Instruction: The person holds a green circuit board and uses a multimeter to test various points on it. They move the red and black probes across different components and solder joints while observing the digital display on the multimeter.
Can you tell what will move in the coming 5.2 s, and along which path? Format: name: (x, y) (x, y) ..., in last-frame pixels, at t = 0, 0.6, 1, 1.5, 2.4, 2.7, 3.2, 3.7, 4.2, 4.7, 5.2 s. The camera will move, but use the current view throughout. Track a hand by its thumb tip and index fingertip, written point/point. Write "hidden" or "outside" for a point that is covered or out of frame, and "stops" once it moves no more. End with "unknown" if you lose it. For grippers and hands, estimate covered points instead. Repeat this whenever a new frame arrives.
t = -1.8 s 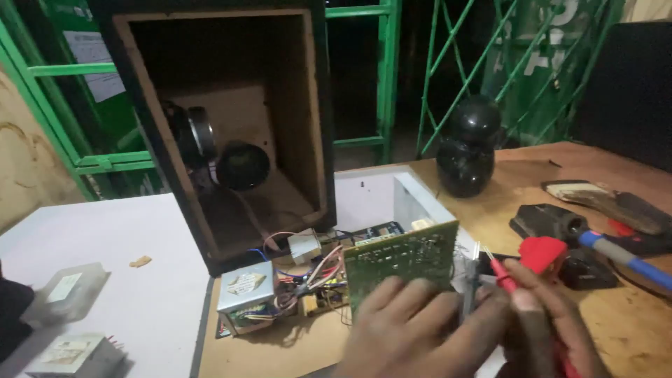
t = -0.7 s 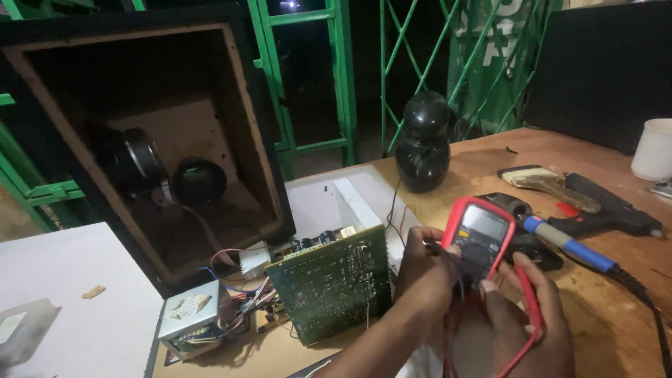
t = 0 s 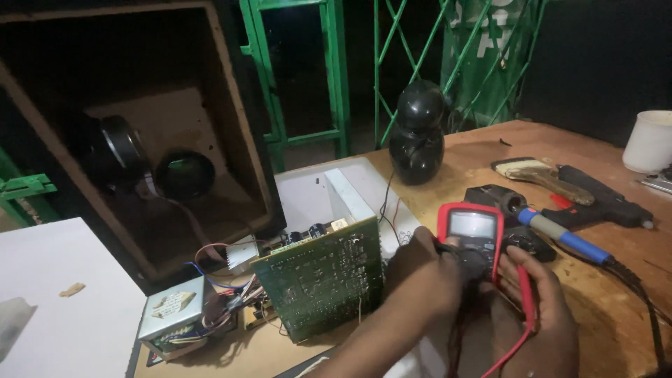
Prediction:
red digital multimeter: (469, 248) (483, 251) (464, 251) (468, 252) stops
red test probe: (526, 292) (548, 295) (524, 290) (532, 293) (515, 290) (504, 290) (503, 287) (498, 283) (499, 283) (535, 285) (530, 278)
black test probe: (445, 248) (448, 254) (444, 259) (441, 257) (443, 263) (446, 264) (442, 264) (445, 266) stops
left hand: (455, 235)/(440, 259) (463, 242)/(453, 258) (443, 241)/(440, 254) (443, 250)/(431, 238) (449, 274)/(449, 254) (453, 270)/(444, 263) (444, 281)/(445, 249) (453, 271)/(456, 252) (450, 278)/(451, 265) (447, 287)/(446, 264) (458, 282)/(450, 258)
right hand: (483, 285)/(509, 250) (499, 286)/(530, 255) (488, 295)/(510, 257) (482, 285)/(518, 257) (466, 279)/(490, 258) (464, 267)/(483, 269) (482, 273)/(497, 259) (480, 287)/(473, 254) (469, 282)/(478, 262) (482, 271)/(507, 260) (495, 247)/(505, 257)

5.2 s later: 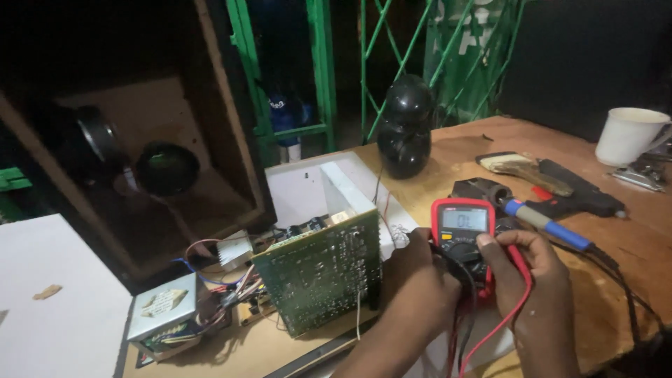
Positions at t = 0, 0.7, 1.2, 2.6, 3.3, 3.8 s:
red test probe: (520, 265) (550, 279) (437, 279) (374, 295) stops
black test probe: (442, 254) (455, 266) (371, 292) (285, 302) (290, 302) (280, 301)
left hand: (453, 271)/(443, 247) (470, 246)/(451, 222) (431, 341)/(402, 289) (302, 337)/(291, 297) (299, 343)/(298, 305) (285, 348)/(287, 307)
right hand: (486, 236)/(495, 246) (524, 246)/(522, 248) (442, 281)/(427, 260) (381, 300)/(374, 280) (384, 302)/(373, 284) (379, 303)/(377, 297)

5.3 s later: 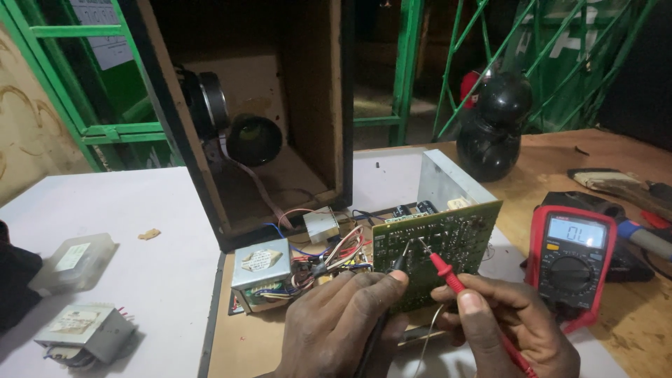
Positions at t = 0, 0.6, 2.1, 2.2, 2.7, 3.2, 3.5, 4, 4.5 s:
red test probe: (460, 290) (460, 289) (483, 288) (482, 288) (481, 287) (478, 287) (482, 296) (465, 299) (463, 296)
black test probe: (388, 294) (388, 296) (427, 272) (428, 269) (424, 261) (423, 261) (428, 280) (374, 355) (371, 356)
left hand: (404, 316)/(403, 277) (406, 318)/(403, 277) (428, 320)/(434, 279) (436, 319)/(435, 277) (429, 312)/(428, 268) (427, 307)/(430, 266) (421, 327)/(430, 292) (413, 319)/(419, 278) (415, 315)/(420, 276)
right hand: (469, 296)/(462, 282) (471, 297)/(463, 282) (498, 295)/(488, 276) (498, 297)/(488, 279) (492, 295)/(484, 276) (485, 295)/(485, 278) (484, 303)/(488, 280) (467, 304)/(465, 284) (466, 299)/(461, 281)

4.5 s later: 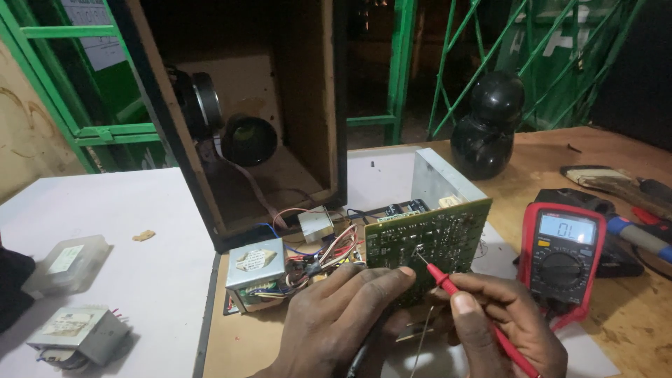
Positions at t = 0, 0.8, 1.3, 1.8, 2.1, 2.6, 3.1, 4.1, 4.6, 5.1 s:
red test probe: (455, 292) (472, 289) (470, 289) (466, 289) (466, 288) (468, 285) (466, 286) (461, 298) (443, 301) (422, 343)
black test probe: (362, 352) (364, 351) (362, 354) (360, 355) (357, 355) (359, 354) (355, 356) (416, 357) (444, 357) (463, 360)
left hand: (405, 311)/(410, 272) (399, 319)/(411, 280) (401, 320)/(409, 278) (405, 313)/(407, 279) (403, 313)/(407, 278) (398, 318)/(406, 275) (398, 314)/(407, 276) (435, 338)/(439, 329) (445, 340)/(440, 303) (415, 336)/(413, 283)
right hand: (457, 295)/(453, 277) (476, 291)/(473, 277) (476, 290)/(471, 277) (470, 295)/(468, 280) (472, 295)/(468, 285) (476, 291)/(472, 279) (473, 293)/(470, 279) (467, 327)/(469, 291) (458, 323)/(451, 296) (403, 351)/(436, 283)

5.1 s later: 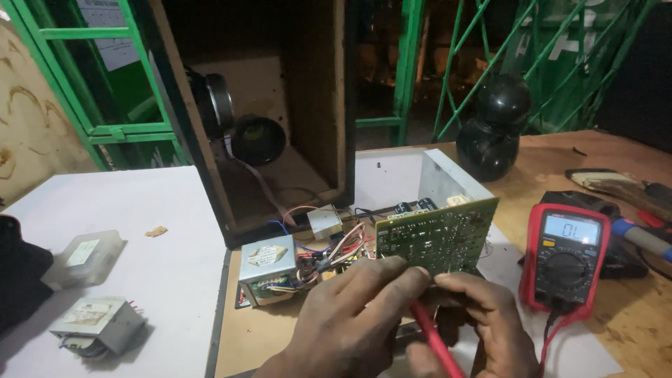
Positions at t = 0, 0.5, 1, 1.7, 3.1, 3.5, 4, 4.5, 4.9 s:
red test probe: (430, 333) (384, 363) (400, 344) (398, 323) stops
black test probe: (470, 350) (488, 352) (501, 307) (527, 320) (508, 316) stops
left hand: (425, 324)/(423, 274) (424, 332)/(433, 291) (441, 331)/(446, 289) (427, 308)/(430, 278) (422, 302)/(420, 282) stops
right hand: (412, 341)/(444, 278) (449, 320)/(462, 310) (586, 309)/(473, 281) (501, 286)/(492, 262) (485, 293)/(479, 266) stops

